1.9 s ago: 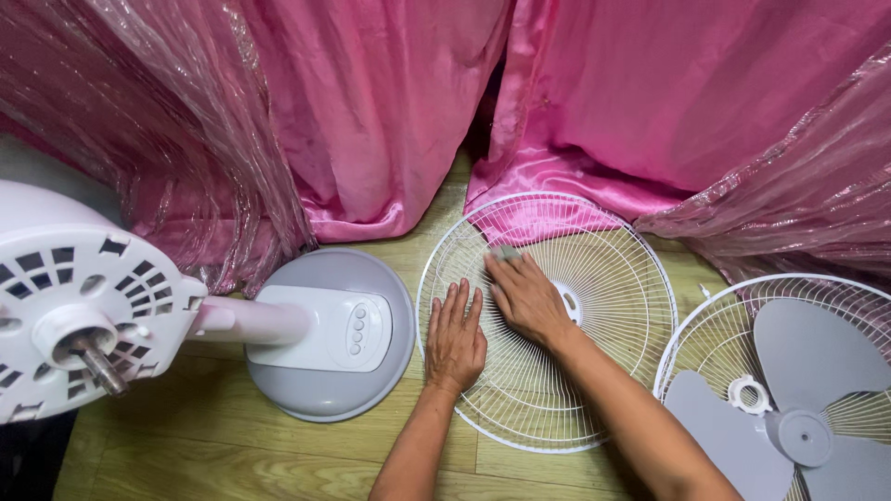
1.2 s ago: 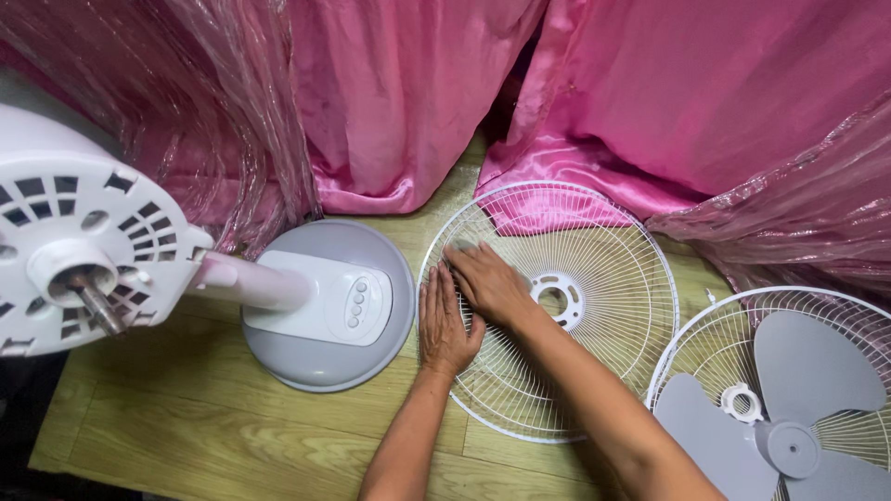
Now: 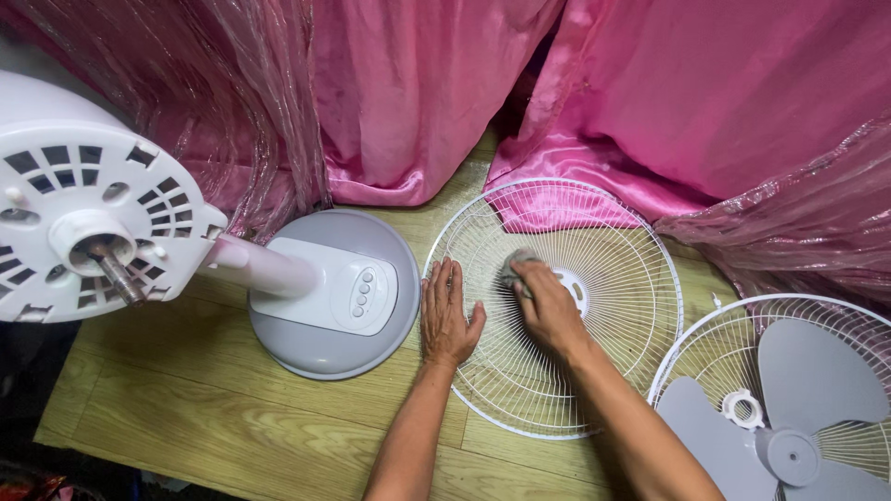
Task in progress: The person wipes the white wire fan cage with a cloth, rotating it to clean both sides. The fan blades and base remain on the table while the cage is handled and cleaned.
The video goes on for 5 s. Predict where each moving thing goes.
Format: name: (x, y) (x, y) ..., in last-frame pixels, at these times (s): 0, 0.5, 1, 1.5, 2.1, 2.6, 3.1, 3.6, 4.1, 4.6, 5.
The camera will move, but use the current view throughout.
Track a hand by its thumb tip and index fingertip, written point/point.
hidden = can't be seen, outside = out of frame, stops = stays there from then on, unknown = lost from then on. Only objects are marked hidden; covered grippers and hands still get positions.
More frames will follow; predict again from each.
small gray cloth: (521, 264) (501, 285) (479, 251) (549, 266) (618, 243) (554, 240) (599, 308) (595, 344) (491, 257) (469, 270) (495, 324)
left hand: (476, 302)/(453, 262) (464, 300)/(449, 262) (464, 305)/(455, 265) (473, 305)/(462, 266) (481, 313)/(471, 270) (480, 315)/(474, 272) (477, 313)/(471, 272) (474, 318)/(461, 278) (455, 323)/(449, 284) stops
right hand: (510, 292)/(503, 262) (489, 315)/(485, 279) (468, 278)/(469, 246) (534, 291)/(544, 257) (611, 260)/(616, 232) (544, 265)/(545, 237) (604, 334)/(600, 293) (586, 354)/(609, 330) (484, 255)/(495, 244) (459, 278)/(464, 269) (489, 322)/(492, 319)

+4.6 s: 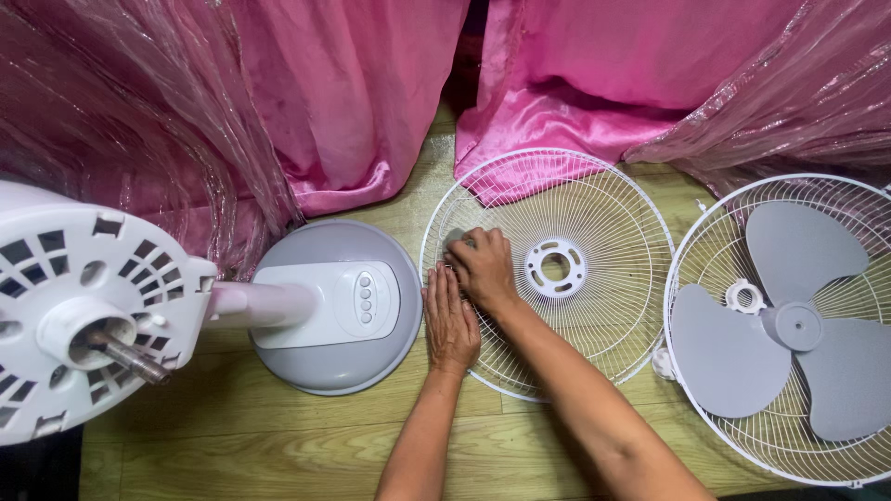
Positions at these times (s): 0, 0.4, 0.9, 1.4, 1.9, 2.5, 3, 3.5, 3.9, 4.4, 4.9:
small gray cloth: (458, 246) (499, 290) (516, 282) (516, 270) (567, 236) (549, 262) (540, 296) (587, 272) (569, 251) (557, 302) (548, 321)
right hand: (451, 257)/(453, 247) (493, 290)/(494, 287) (508, 279)/(516, 279) (516, 265)/(520, 261) (554, 244)/(566, 229) (543, 268)/(539, 254) (533, 291)/(537, 284) (582, 271)/(580, 262) (559, 257)/(560, 246) (558, 303)/(550, 291) (543, 346)/(537, 314)

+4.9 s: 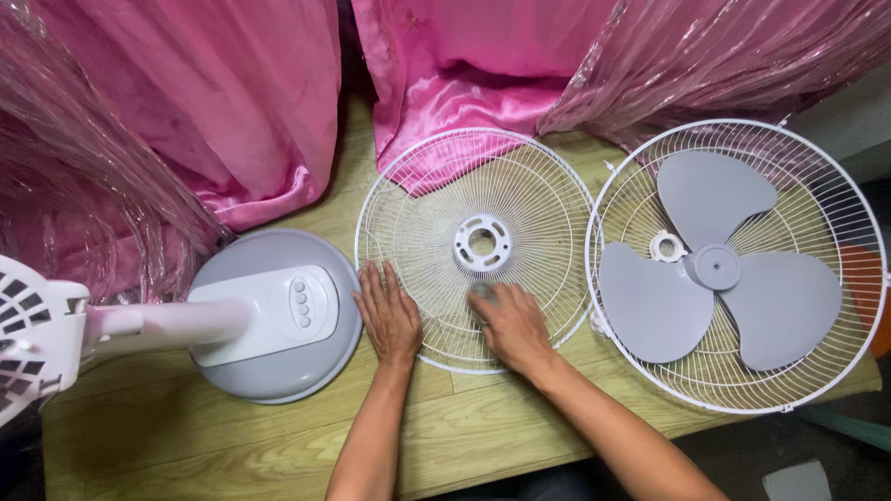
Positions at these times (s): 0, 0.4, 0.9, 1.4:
white wire fan cage with ring hub: (477, 248) (485, 253) (470, 226) (470, 228)
small gray cloth: (484, 296) (505, 271) (502, 298) (509, 305)
left hand: (404, 291)/(384, 261) (471, 311)/(463, 275) (451, 286)/(450, 247) (456, 289)/(452, 253)
right hand: (484, 321)/(473, 291) (504, 270)/(509, 258) (494, 314)/(489, 297) (501, 326)/(494, 296)

